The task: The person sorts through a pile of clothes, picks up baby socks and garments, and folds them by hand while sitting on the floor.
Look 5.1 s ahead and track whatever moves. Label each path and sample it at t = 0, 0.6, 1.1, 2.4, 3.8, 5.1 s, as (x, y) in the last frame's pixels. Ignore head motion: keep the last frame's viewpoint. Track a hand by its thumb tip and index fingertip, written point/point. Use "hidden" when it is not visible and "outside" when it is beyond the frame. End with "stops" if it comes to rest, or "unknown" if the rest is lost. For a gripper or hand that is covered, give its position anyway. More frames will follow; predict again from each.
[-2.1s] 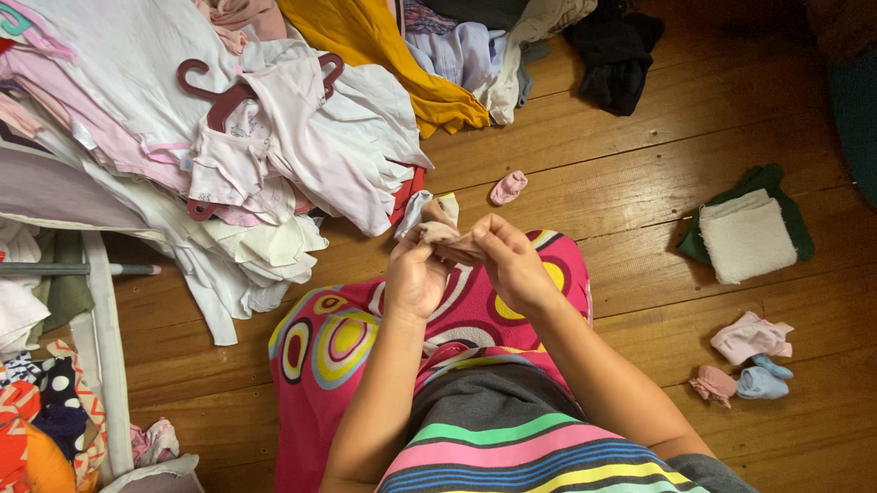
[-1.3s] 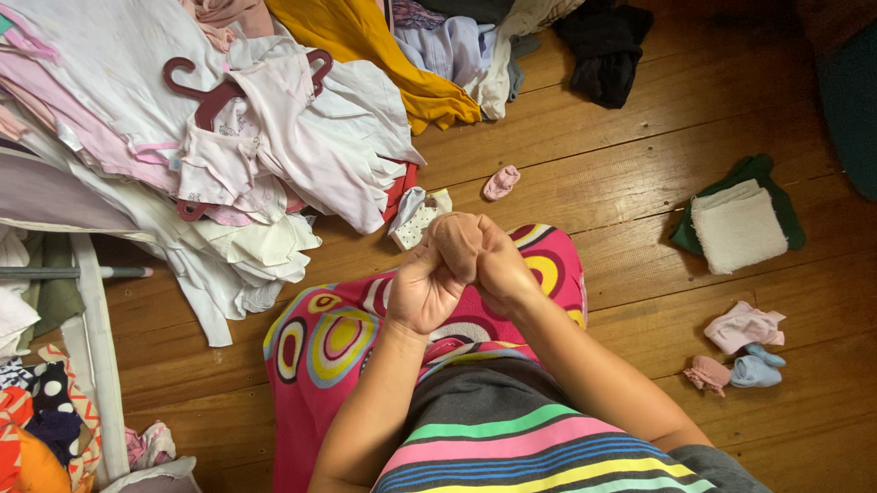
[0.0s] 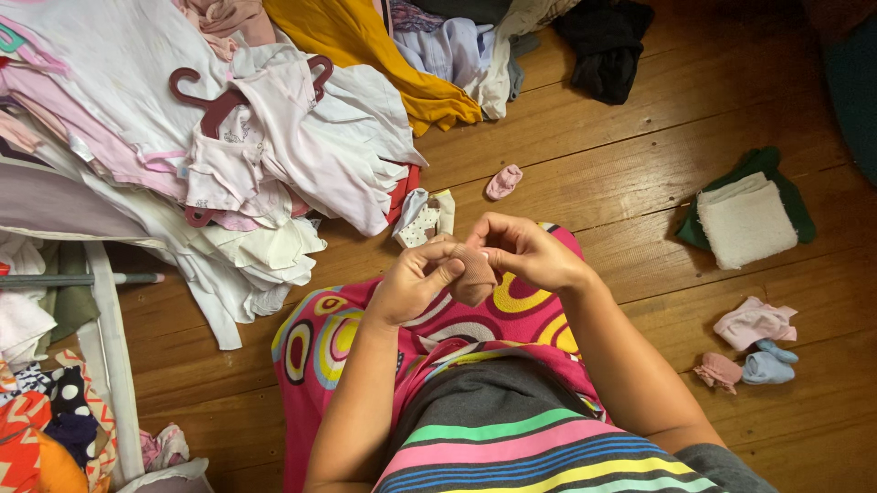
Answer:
brown baby socks: (473, 274) (480, 235) (552, 231) (695, 340) stops
white dotted baby sock: (419, 227) (419, 227) (419, 227) (419, 227) (383, 237) (430, 243)
cream sock with yellow cuff: (445, 211) (445, 211) (445, 211) (445, 211) (431, 209) (409, 253)
left hand: (465, 265)/(477, 260) (471, 232)/(484, 228) (565, 239)/(556, 216) (447, 236)/(456, 231) (375, 248)/(361, 229) (426, 256)/(433, 246)
right hand: (476, 253)/(468, 250) (479, 252)/(480, 224) (575, 232)/(587, 241) (567, 225)/(579, 213) (436, 219)/(437, 210) (442, 232)/(440, 220)

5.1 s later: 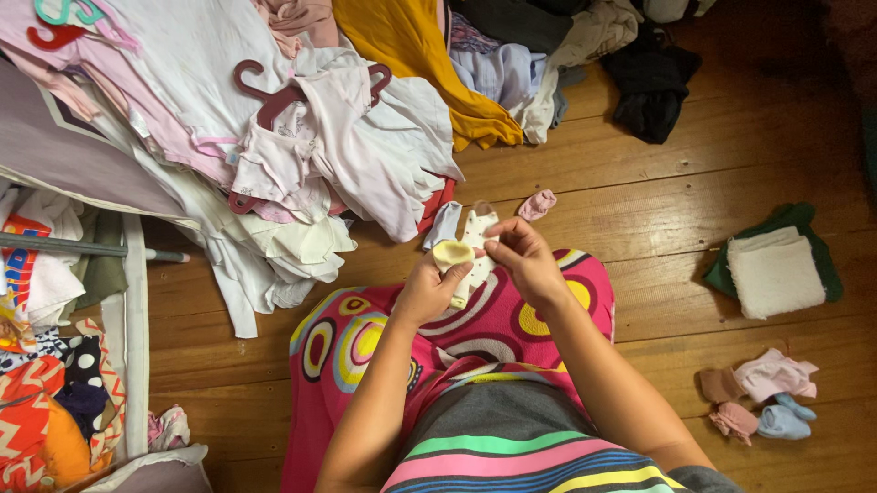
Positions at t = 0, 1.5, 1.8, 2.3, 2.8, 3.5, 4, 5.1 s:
white dotted baby sock: (474, 251) (481, 269) (486, 265) (484, 264) (483, 254) (475, 255) (460, 235) (477, 274)
cream sock with yellow cuff: (452, 257) (461, 227) (466, 231) (466, 225) (479, 230) (487, 241) (472, 227) (469, 261)
left hand: (471, 262)/(478, 254) (462, 235)/(468, 224) (466, 242)/(473, 230) (462, 237)/(470, 226) (482, 258)/(483, 233) (474, 251)/(449, 230) (474, 246)/(470, 237) (454, 258)/(467, 242)
right hand: (489, 241)/(486, 229) (486, 271)/(492, 261) (494, 261)/(499, 247) (494, 281)/(488, 246) (491, 248)/(497, 241) (495, 258)/(497, 238) (482, 259)/(489, 247) (483, 250)/(484, 261)

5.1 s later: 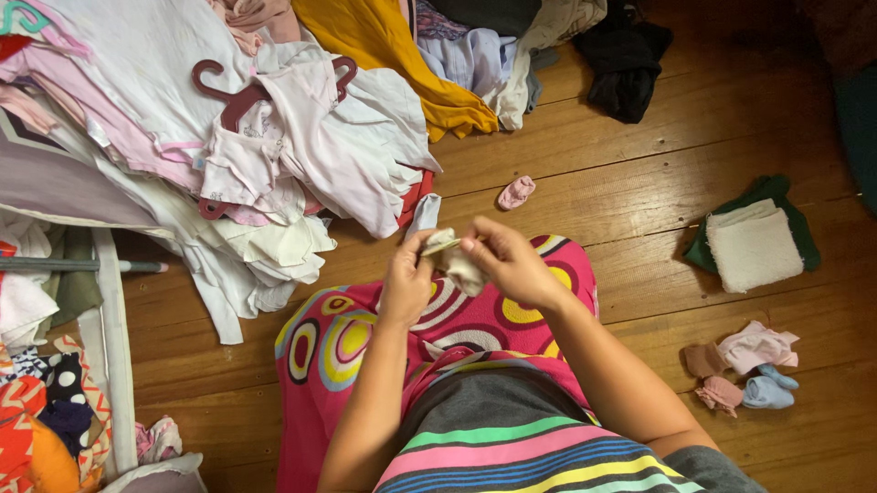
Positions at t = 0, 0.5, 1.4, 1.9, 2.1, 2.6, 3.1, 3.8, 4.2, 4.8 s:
cream sock with yellow cuff: (449, 255) (473, 249) (493, 242) (554, 262) (588, 280) (761, 390) (745, 387) stops
pale blue-white baby socks: (425, 214) (425, 214) (425, 214) (425, 214) (425, 214) (425, 214) (425, 214) (429, 223) (460, 207) (529, 224)
small pink baby sock: (515, 192) (515, 192) (515, 192) (515, 192) (515, 192) (515, 192) (515, 192) (502, 209) (492, 222) (540, 238)
left hand: (435, 252)/(447, 236) (444, 252)/(462, 233) (482, 260)/(495, 241) (544, 256)/(548, 248) (592, 248)/(596, 239) (623, 279)/(628, 275) (507, 263)/(511, 260) (425, 235)/(409, 227) (451, 213)/(450, 209) (514, 231)/(498, 218)
right hand: (462, 243)/(464, 254) (471, 232)/(464, 229) (524, 254)/(520, 230) (546, 265)/(540, 236) (588, 274)/(590, 260) (775, 396)/(783, 406) (648, 267)/(667, 259) (489, 222)/(498, 212) (492, 209)/(488, 210) (514, 231)/(525, 227)

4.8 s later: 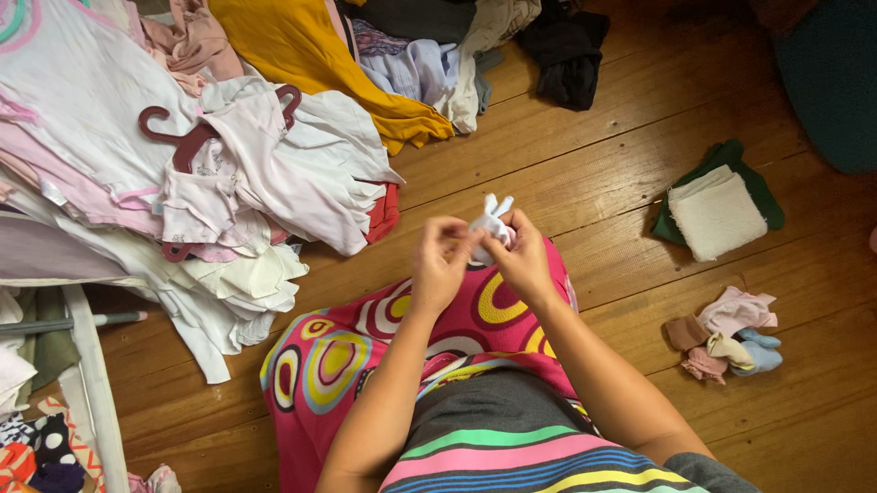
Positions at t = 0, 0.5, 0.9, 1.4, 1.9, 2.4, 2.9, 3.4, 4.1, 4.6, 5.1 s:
pale blue-white baby socks: (492, 226) (468, 217) (457, 239) (387, 228) (434, 243) (442, 250) (460, 278) (505, 219) (430, 233) (452, 234) (431, 264)
small pink baby sock: (507, 237) (487, 242) (496, 235) (472, 283) (492, 238) (473, 248) (475, 243) (547, 211) (512, 230) (485, 240) (466, 259)
left hand: (478, 236)/(461, 224) (466, 257)/(459, 241) (432, 237)/(439, 232) (383, 207)/(391, 206) (426, 244)/(426, 230) (441, 248)/(425, 247) (412, 254)/(460, 280) (355, 235)/(368, 239) (400, 235)/(382, 223) (418, 248)/(438, 224) (430, 250)/(420, 234)
right hand: (479, 235)/(490, 229) (469, 245)/(469, 229) (478, 238)/(481, 233) (458, 286)/(453, 274) (472, 235)/(466, 226) (453, 251)/(467, 241) (453, 260)/(454, 238) (522, 200)/(521, 206) (479, 242)/(478, 217) (454, 250)/(461, 238) (436, 277)/(439, 260)

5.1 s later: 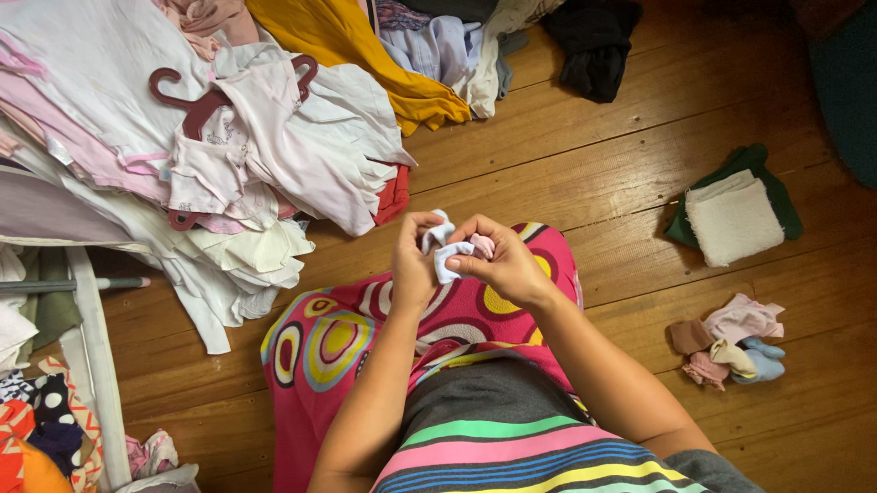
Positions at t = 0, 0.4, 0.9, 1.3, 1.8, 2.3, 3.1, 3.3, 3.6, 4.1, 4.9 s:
brown baby socks: (688, 337) (688, 337) (688, 337) (688, 337) (688, 337) hidden hidden hidden hidden (830, 407) hidden
cream sock with yellow cuff: (732, 359) (732, 359) (732, 359) (732, 359) (732, 359) (732, 359) (799, 391) (808, 429) (821, 450) (847, 488) hidden
pale blue-white baby socks: (444, 249) (455, 244) (476, 227) (466, 228) (538, 233) (664, 317) (713, 336) (734, 366) (758, 404) (796, 399) (796, 399)
small pink baby sock: (481, 246) (482, 240) (508, 222) (492, 222) hidden hidden hidden hidden hidden hidden hidden
light pink baby mittens: (743, 318) (743, 318) (743, 318) (743, 318) (743, 318) (743, 318) (757, 332) (767, 363) (777, 397) (804, 373) (804, 373)
blue baby socks: (763, 360) (763, 360) (763, 360) (763, 360) (763, 360) (763, 360) (837, 397) (873, 424) outside outside hidden
salmon pink baby mittens: (706, 370) (706, 370) (706, 370) (706, 370) (706, 370) (706, 370) (723, 397) (727, 404) hidden hidden hidden
left hand: (443, 235)/(434, 218) (450, 236)/(453, 219) (484, 248)/(480, 221) (463, 233)/(460, 221) (548, 258)/(557, 249) (648, 327)/(660, 315) (642, 320)/(644, 315) (653, 327)/(656, 322) (666, 339)/(669, 335) (646, 318)/(650, 315) (382, 218)/(386, 211)
right hand: (449, 262)/(453, 246) (457, 247)/(466, 227) (497, 226)/(510, 218) (489, 227)/(506, 195) (549, 240)/(565, 227) (695, 330)/(720, 325) (738, 349)/(776, 333) (759, 376)/(803, 367) (763, 396)/(836, 414) (806, 429)/(830, 406) (440, 179)/(439, 139)

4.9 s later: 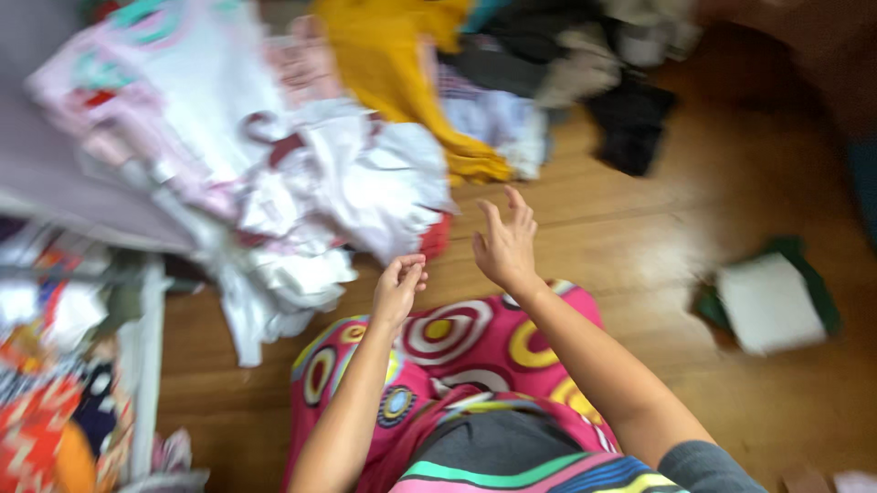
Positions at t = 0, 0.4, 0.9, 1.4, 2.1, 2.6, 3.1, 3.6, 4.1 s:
maroon plastic hanger: (284, 145) (284, 145) (292, 140) (344, 194) (430, 263) (454, 208) (489, 189) (462, 267) (590, 175)
pale pink baby shirt: (336, 185) (336, 185) (345, 194) (375, 223) (417, 273) (460, 240) (485, 219) (458, 271) (469, 254)
left hand: (418, 266)/(422, 260) (292, 206)/(289, 199) (317, 196)/(302, 180) (343, 209)/(336, 210) (341, 212)/(352, 221) (393, 265)/(364, 247) (368, 227)/(371, 230) (390, 231)/(397, 241) (387, 232)/(392, 240)
right hand: (477, 237)/(481, 202) (366, 180)/(354, 156) (333, 186)/(326, 174) (352, 223)/(350, 214) (416, 317)/(435, 300) (420, 271)/(429, 260) (463, 265)/(472, 257) (499, 274)/(483, 262) (594, 206)/(586, 206)

